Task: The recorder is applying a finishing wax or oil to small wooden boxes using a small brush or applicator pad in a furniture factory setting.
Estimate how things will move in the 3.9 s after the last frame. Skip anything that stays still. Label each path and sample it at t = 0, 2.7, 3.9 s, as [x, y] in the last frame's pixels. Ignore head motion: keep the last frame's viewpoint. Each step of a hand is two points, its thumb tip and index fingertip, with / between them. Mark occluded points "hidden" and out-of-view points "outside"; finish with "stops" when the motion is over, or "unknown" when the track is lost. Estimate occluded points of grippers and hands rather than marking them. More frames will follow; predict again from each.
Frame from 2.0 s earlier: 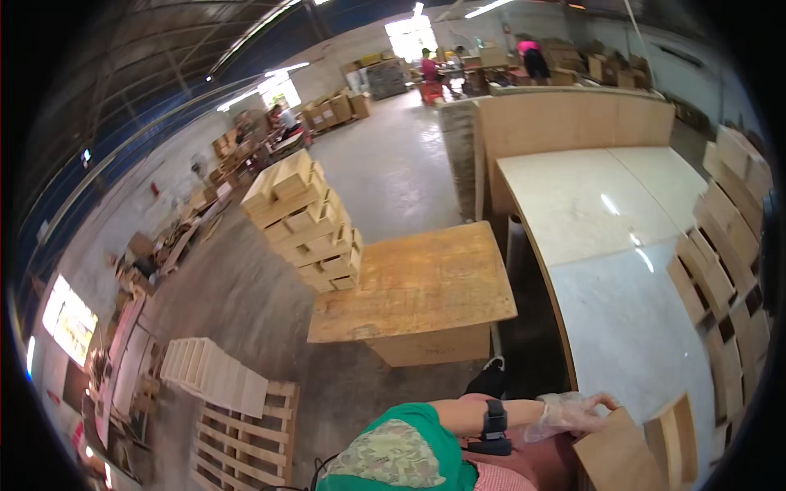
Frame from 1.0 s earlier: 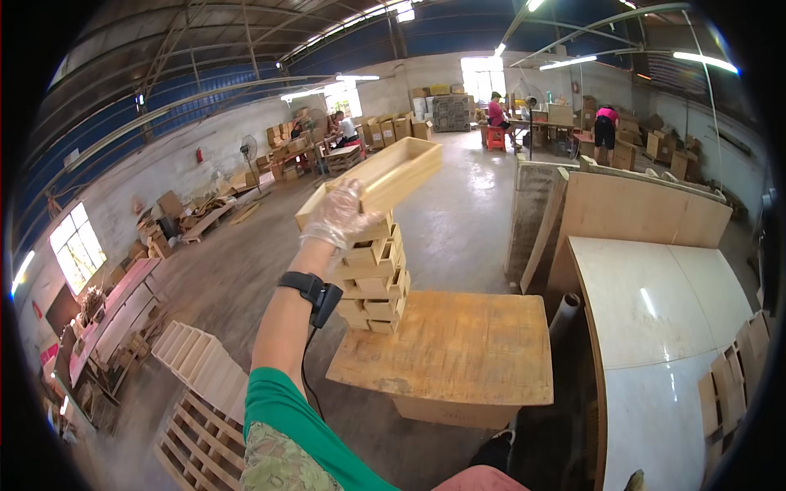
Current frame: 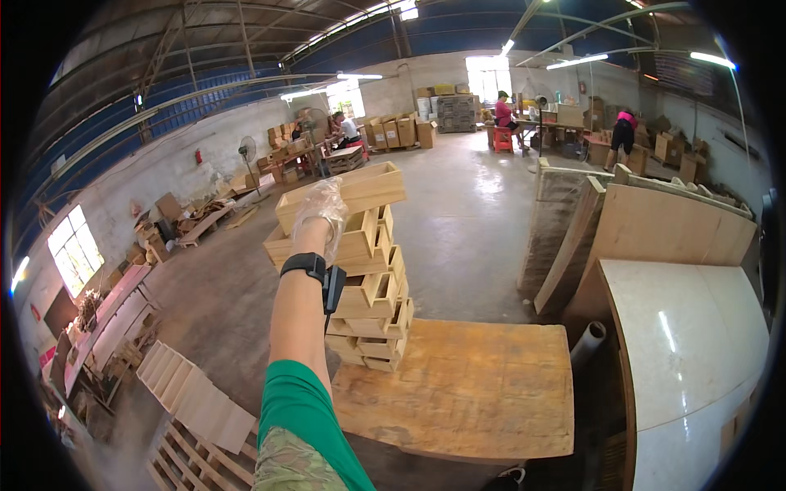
left hand: [331, 199]/[335, 181] [466, 223]/[475, 198] unknown

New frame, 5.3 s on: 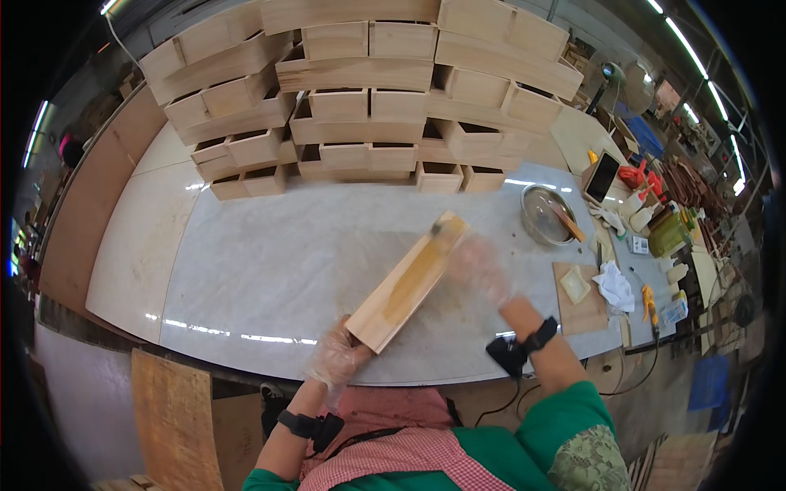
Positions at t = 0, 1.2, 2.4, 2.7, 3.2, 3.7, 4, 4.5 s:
small wooden-handled brush: [445, 233] [459, 217] [388, 301] [365, 339] [372, 296] [404, 309] [455, 253] [403, 341]
right hand: [444, 255]/[442, 256] [456, 234]/[458, 223] [398, 325]/[386, 314] [390, 343]/[371, 333] [383, 319]/[371, 311] [420, 332]/[402, 317] [451, 281]/[443, 262] [418, 364]/[408, 344]

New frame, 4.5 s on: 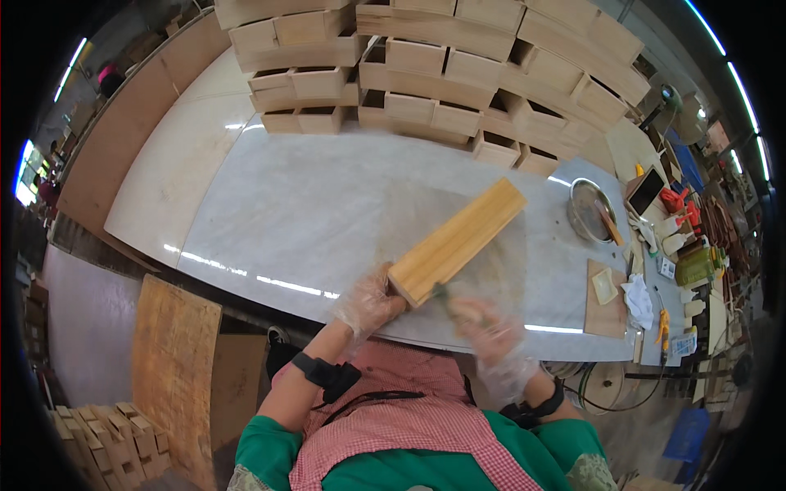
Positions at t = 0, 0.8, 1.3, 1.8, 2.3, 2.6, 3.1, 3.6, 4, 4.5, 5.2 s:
long wooden box with reddish base: [457, 242] [464, 190] [452, 200] [451, 210] [457, 212] [461, 208] [460, 198] [455, 204] [464, 206] [471, 209] [462, 256]
small wooden-handled brush: [446, 298] [499, 169] [508, 158] [458, 160] [466, 153] [483, 152] [470, 230] [511, 177] [488, 217] [503, 243] [602, 227]
left hand: [411, 299]/[408, 276] [456, 242]/[451, 201] [439, 231]/[439, 204] [442, 234]/[438, 211] [446, 236]/[443, 211] [447, 237]/[444, 212] [443, 234]/[441, 212] [442, 236]/[438, 213] [445, 240]/[443, 215] [448, 239]/[446, 218] [494, 253]/[469, 228]
right hand: [455, 324]/[451, 302] [519, 205]/[512, 167] [524, 182]/[509, 153] [494, 189]/[465, 168] [495, 193]/[462, 153] [506, 191]/[473, 152] [512, 262]/[482, 225] [526, 215]/[510, 186] [512, 249]/[492, 217] [525, 277]/[507, 248] [602, 238]/[606, 227]

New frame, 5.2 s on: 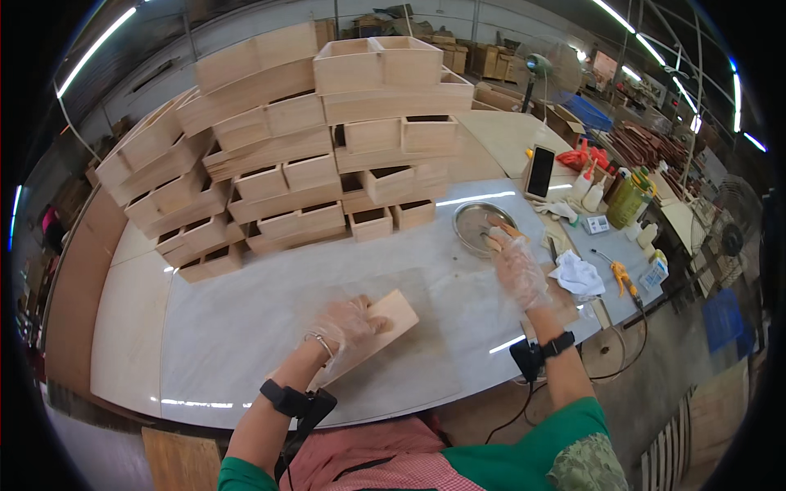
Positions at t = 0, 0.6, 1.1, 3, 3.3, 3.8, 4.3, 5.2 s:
long wooden box with reddish base: [366, 335] [345, 345] [361, 337] [367, 331] [360, 335] stops
small wooden-handled brush: [494, 239] [492, 238] [450, 277] [306, 368] [323, 380] [373, 334] [417, 271] [400, 321]
left hand: [388, 322]/[364, 309] [304, 402]/[275, 345] [336, 395]/[309, 363] [343, 385]/[321, 360] [345, 390]/[323, 360] [343, 389]/[317, 361] stops
right hand: [499, 249]/[497, 237] [492, 240]/[494, 241] [459, 283]/[452, 272] [322, 379]/[317, 372] [349, 384]/[337, 372] [398, 336]/[389, 319] [435, 282]/[427, 268] [416, 327]/[409, 314]

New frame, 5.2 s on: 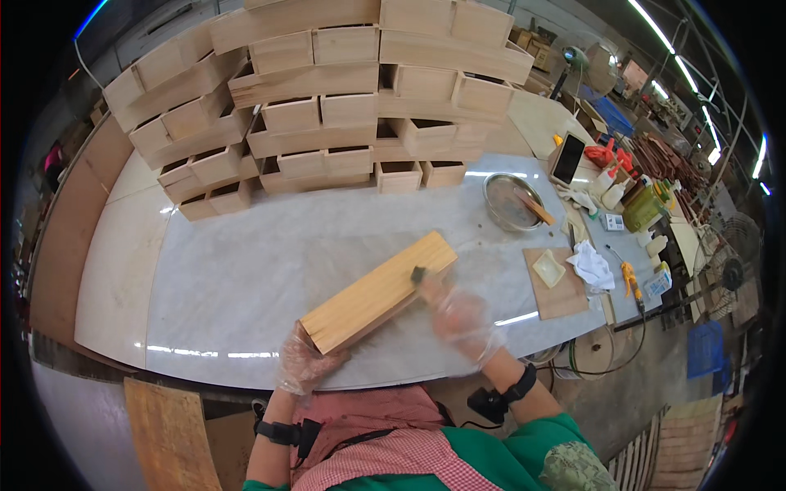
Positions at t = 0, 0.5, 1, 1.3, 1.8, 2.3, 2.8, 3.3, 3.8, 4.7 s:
long wooden box with reddish base: [378, 292] [372, 293] [382, 280] [334, 277] [379, 226] [389, 224] [394, 219] stops
small wooden-handled brush: [422, 281] [428, 236] [297, 322] [328, 270] [365, 194] [397, 174] [420, 191] [448, 184] [374, 213] [432, 157]
left hand: [349, 349]/[324, 317] [349, 344]/[326, 314] [324, 339]/[316, 315] [344, 332]/[300, 255] [394, 272]/[359, 226] [396, 254]/[367, 206] [388, 262]/[367, 203] [393, 259]/[368, 205] [394, 256]/[368, 203] [398, 261]/[375, 207]
right hand: [439, 290]/[434, 275] [424, 267]/[415, 251] [326, 347]/[303, 325] [369, 300]/[327, 264] [404, 235]/[387, 216] [418, 206]/[404, 188] [449, 203]/[428, 187] [460, 195]/[441, 177] [409, 246]/[389, 225] [443, 179]/[429, 159]

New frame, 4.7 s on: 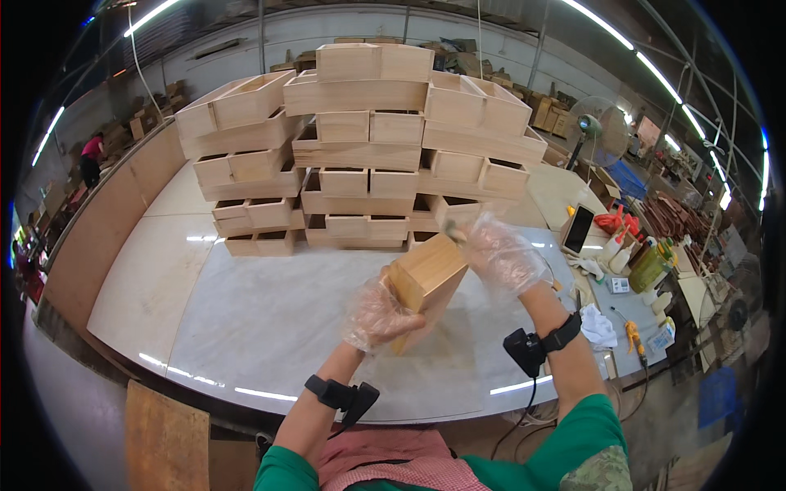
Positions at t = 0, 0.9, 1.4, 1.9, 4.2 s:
long wooden box with reddish base: [426, 282] [398, 350] stops
small wooden-handled brush: [457, 233] [455, 325] [429, 309] [418, 313] [447, 325]
left hand: [425, 314]/[409, 271] [379, 429]/[366, 412] [373, 401]/[338, 348] [372, 399]/[344, 348] [374, 397]/[345, 349]
right hand: [464, 252]/[454, 235] [455, 336]/[453, 320] [415, 335]/[414, 320] [397, 355]/[395, 345] [455, 328]/[458, 323]

